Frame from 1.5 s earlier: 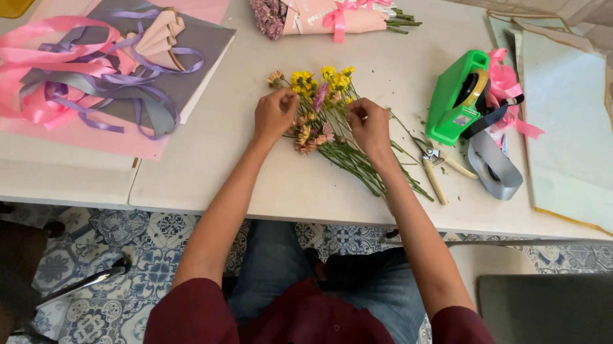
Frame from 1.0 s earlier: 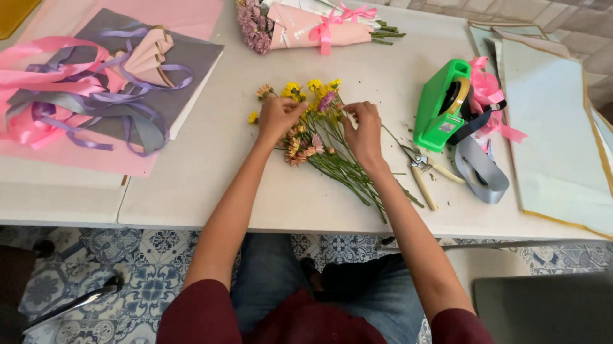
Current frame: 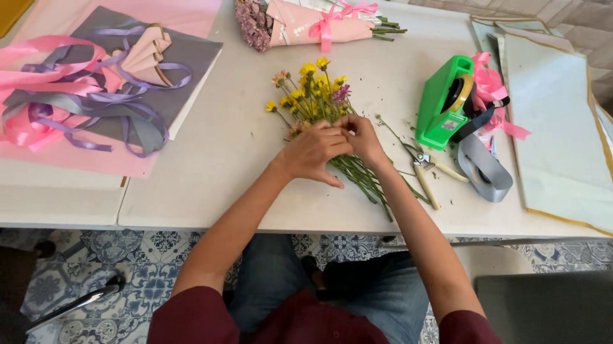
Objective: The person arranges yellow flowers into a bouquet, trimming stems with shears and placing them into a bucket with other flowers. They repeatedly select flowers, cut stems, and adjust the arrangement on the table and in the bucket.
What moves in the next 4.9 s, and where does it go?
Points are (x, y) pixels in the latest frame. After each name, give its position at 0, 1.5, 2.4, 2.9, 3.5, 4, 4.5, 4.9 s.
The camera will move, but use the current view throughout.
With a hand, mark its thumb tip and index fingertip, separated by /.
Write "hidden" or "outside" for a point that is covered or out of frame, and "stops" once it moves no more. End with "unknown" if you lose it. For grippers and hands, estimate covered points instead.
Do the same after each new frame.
long yellow and peach flower sprigs: (299, 105) (299, 105) (299, 105) (299, 105) (283, 109) (282, 94) (289, 103) (303, 106)
pink and peach flower bunch: (321, 153) (301, 158) (305, 159) (303, 158) (307, 156) (301, 161) stops
left hand: (347, 183)/(350, 154) (294, 162)/(307, 155) (302, 166)/(313, 149) (289, 161)/(280, 172) (276, 95)/(270, 104) (269, 75)/(270, 71) (273, 75)/(276, 71) (306, 110)/(299, 109)
right hand: (338, 131)/(334, 126) (351, 155)/(349, 143) (319, 191)/(324, 157) (306, 177)/(316, 156) (319, 171)/(318, 166) (307, 160)/(314, 153) (293, 137)/(298, 135) (301, 135)/(306, 132)

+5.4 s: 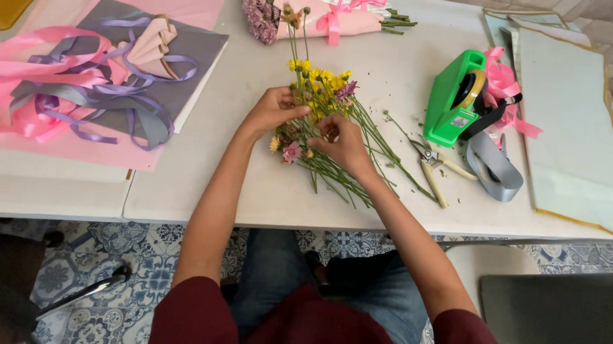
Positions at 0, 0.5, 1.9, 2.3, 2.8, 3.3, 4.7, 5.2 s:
long yellow and peach flower sprigs: (305, 97) (293, 89) (289, 89) (284, 85) (280, 83) (294, 86) (309, 100) (310, 102)
left hand: (312, 109)/(308, 98) (300, 87)/(301, 87) (305, 99)/(298, 93) (296, 88)/(295, 83) (292, 83)/(290, 79) (309, 101)/(301, 94) (317, 114)/(306, 101) (315, 103)/(307, 99)
right hand: (310, 139)/(319, 128) (340, 145)/(337, 143) (345, 122)/(345, 119) (340, 132)/(337, 127) (328, 158)/(328, 150) (340, 157)/(335, 149) (326, 140)/(324, 140) (328, 134)/(328, 133)

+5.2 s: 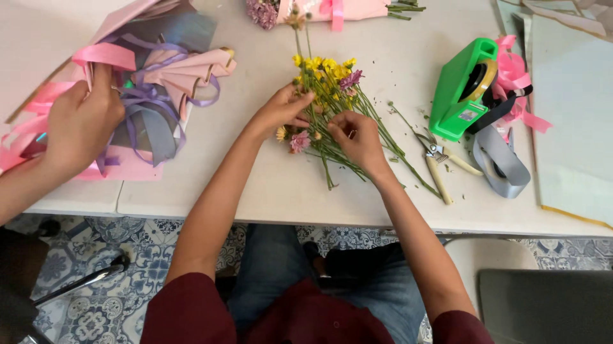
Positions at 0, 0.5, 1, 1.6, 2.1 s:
long yellow and peach flower sprigs: (312, 94) (280, 67) (229, 48) (256, 53) (287, 73)
left hand: (316, 93)/(308, 88) (301, 77)/(291, 57) (240, 41)/(223, 16) (264, 48)/(256, 27) (299, 70)/(298, 50)
right hand: (330, 127)/(330, 126) (324, 137)/(328, 130) (326, 138)/(326, 132) (326, 143)/(323, 135) (314, 124)/(316, 121)

